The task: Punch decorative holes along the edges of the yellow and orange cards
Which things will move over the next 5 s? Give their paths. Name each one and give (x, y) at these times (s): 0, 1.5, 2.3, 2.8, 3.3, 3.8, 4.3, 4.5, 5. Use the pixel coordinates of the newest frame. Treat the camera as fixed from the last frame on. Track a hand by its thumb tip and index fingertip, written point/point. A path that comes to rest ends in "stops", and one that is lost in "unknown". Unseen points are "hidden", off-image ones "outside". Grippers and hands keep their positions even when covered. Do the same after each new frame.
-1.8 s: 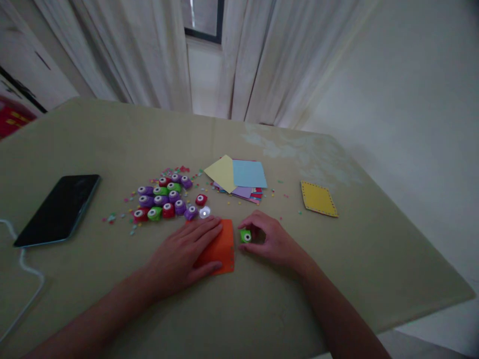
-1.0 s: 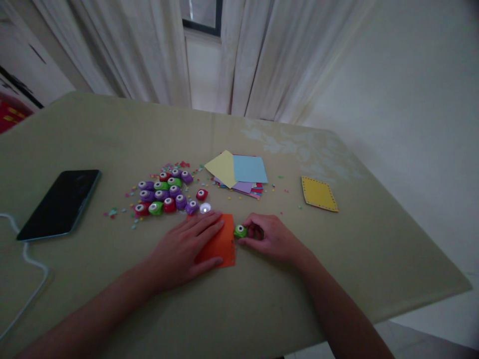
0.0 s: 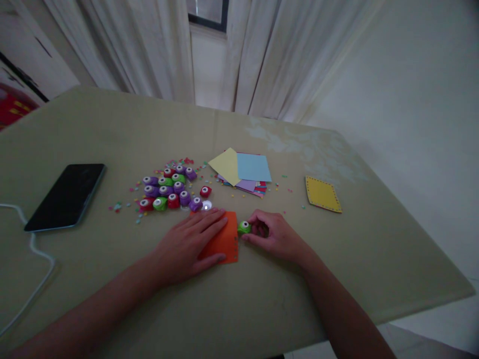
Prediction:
green craft punch: (244, 227) (238, 231) (238, 233) (238, 233) (237, 233) (236, 234) (235, 234) (235, 234) (243, 221)
right hand: (242, 238)/(247, 231) (239, 238)/(237, 230) (240, 239)/(237, 231) (243, 242)/(236, 229) (242, 239)/(234, 235) (241, 240)/(235, 238) (240, 241)/(236, 240) (239, 241)/(237, 242) (248, 225)/(246, 218)

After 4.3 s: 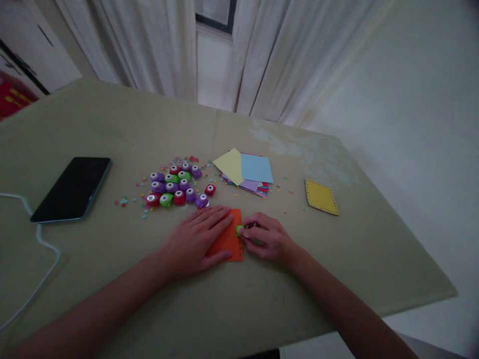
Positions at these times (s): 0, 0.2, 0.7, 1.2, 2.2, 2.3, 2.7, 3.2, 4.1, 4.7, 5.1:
green craft punch: (239, 231) (240, 231) (247, 219) (265, 200) (278, 200) stops
red craft punch: (210, 190) (210, 190) (210, 190) (210, 190) (236, 198) (247, 208) (251, 216) (249, 221) (248, 223) (245, 226) (243, 225)
right hand: (244, 238)/(240, 238) (242, 239)/(240, 239) (251, 224)/(249, 217) (260, 204)/(264, 194) (231, 202)/(229, 196) (241, 210)/(239, 202) (249, 222)/(245, 213) (247, 228)/(244, 219) (247, 229)/(243, 220) (241, 232)/(239, 222) (241, 229)/(236, 221)

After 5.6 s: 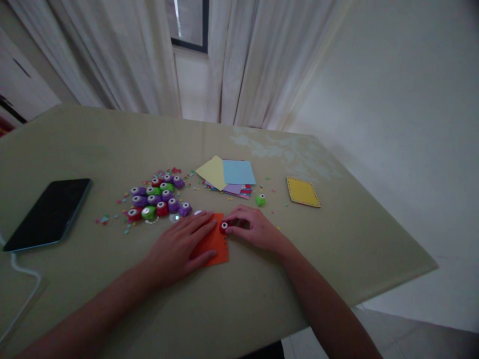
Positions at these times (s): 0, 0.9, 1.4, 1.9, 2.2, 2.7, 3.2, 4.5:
red craft punch: (225, 227) (224, 228) (224, 228) (224, 228) (225, 228) (227, 223) (251, 204) (251, 204)
purple craft punch: (185, 209) (185, 209) (185, 209) (185, 209) (185, 209) (185, 209) (185, 209) (224, 212)
right hand: (224, 231)/(220, 224) (224, 231)/(221, 225) (220, 226)/(225, 221) (219, 227)/(234, 219) (220, 228)/(235, 221) (225, 222)/(227, 219) (202, 211)/(202, 204) (223, 216)/(216, 204)

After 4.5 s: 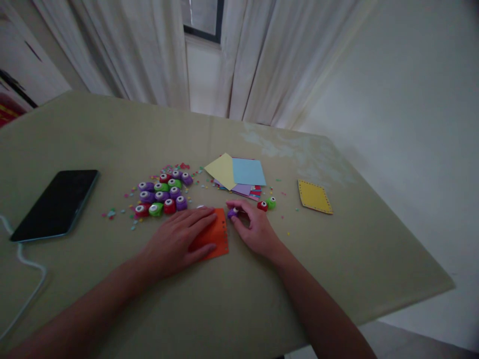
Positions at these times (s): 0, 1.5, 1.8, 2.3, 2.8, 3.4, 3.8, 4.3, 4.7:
purple craft punch: (233, 213) (231, 216) (229, 217) (226, 217) stops
right hand: (232, 218)/(225, 204) (230, 221)/(222, 207) (228, 222)/(222, 209) (229, 219)/(221, 208) (226, 220)/(220, 210) (227, 219)/(224, 208) (220, 215)/(222, 210) (219, 216)/(224, 208) (213, 218)/(232, 212)

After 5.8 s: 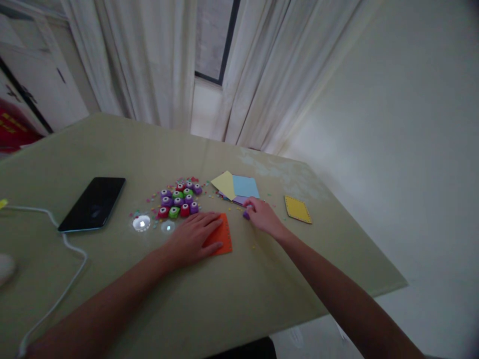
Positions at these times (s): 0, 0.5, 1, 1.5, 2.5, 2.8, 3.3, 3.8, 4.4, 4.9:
purple craft punch: (194, 207) (193, 207) (235, 213) (231, 217) (232, 218) (232, 218) (232, 217) (233, 217) (231, 220) (229, 219)
left hand: (220, 243)/(223, 221) (218, 253)/(223, 234) (221, 241)/(224, 222) (220, 238)/(220, 219) (221, 240)/(223, 221) stops
right hand: (245, 211)/(240, 209) (186, 210)/(192, 204) (232, 212)/(231, 209) (231, 216)/(230, 211) (230, 219)/(228, 214) (231, 218)/(228, 212) (231, 217)/(230, 212) (231, 217)/(230, 213) (229, 220)/(228, 214) (229, 219)/(226, 214)

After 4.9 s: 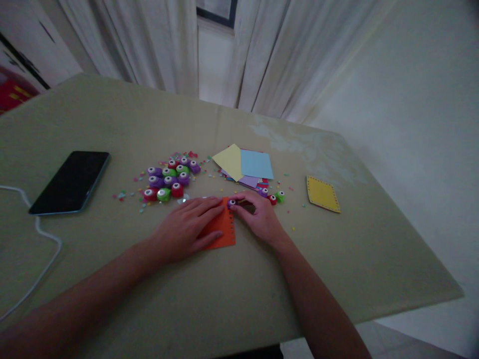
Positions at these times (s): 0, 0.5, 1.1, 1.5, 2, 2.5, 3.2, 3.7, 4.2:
right hand: (231, 205)/(228, 199) (232, 205)/(227, 199) (232, 205)/(227, 199) (232, 205)/(227, 199) (231, 206)/(228, 201) (232, 205)/(230, 198) (229, 204)/(231, 199) (228, 204)/(238, 200) (228, 205)/(239, 202)

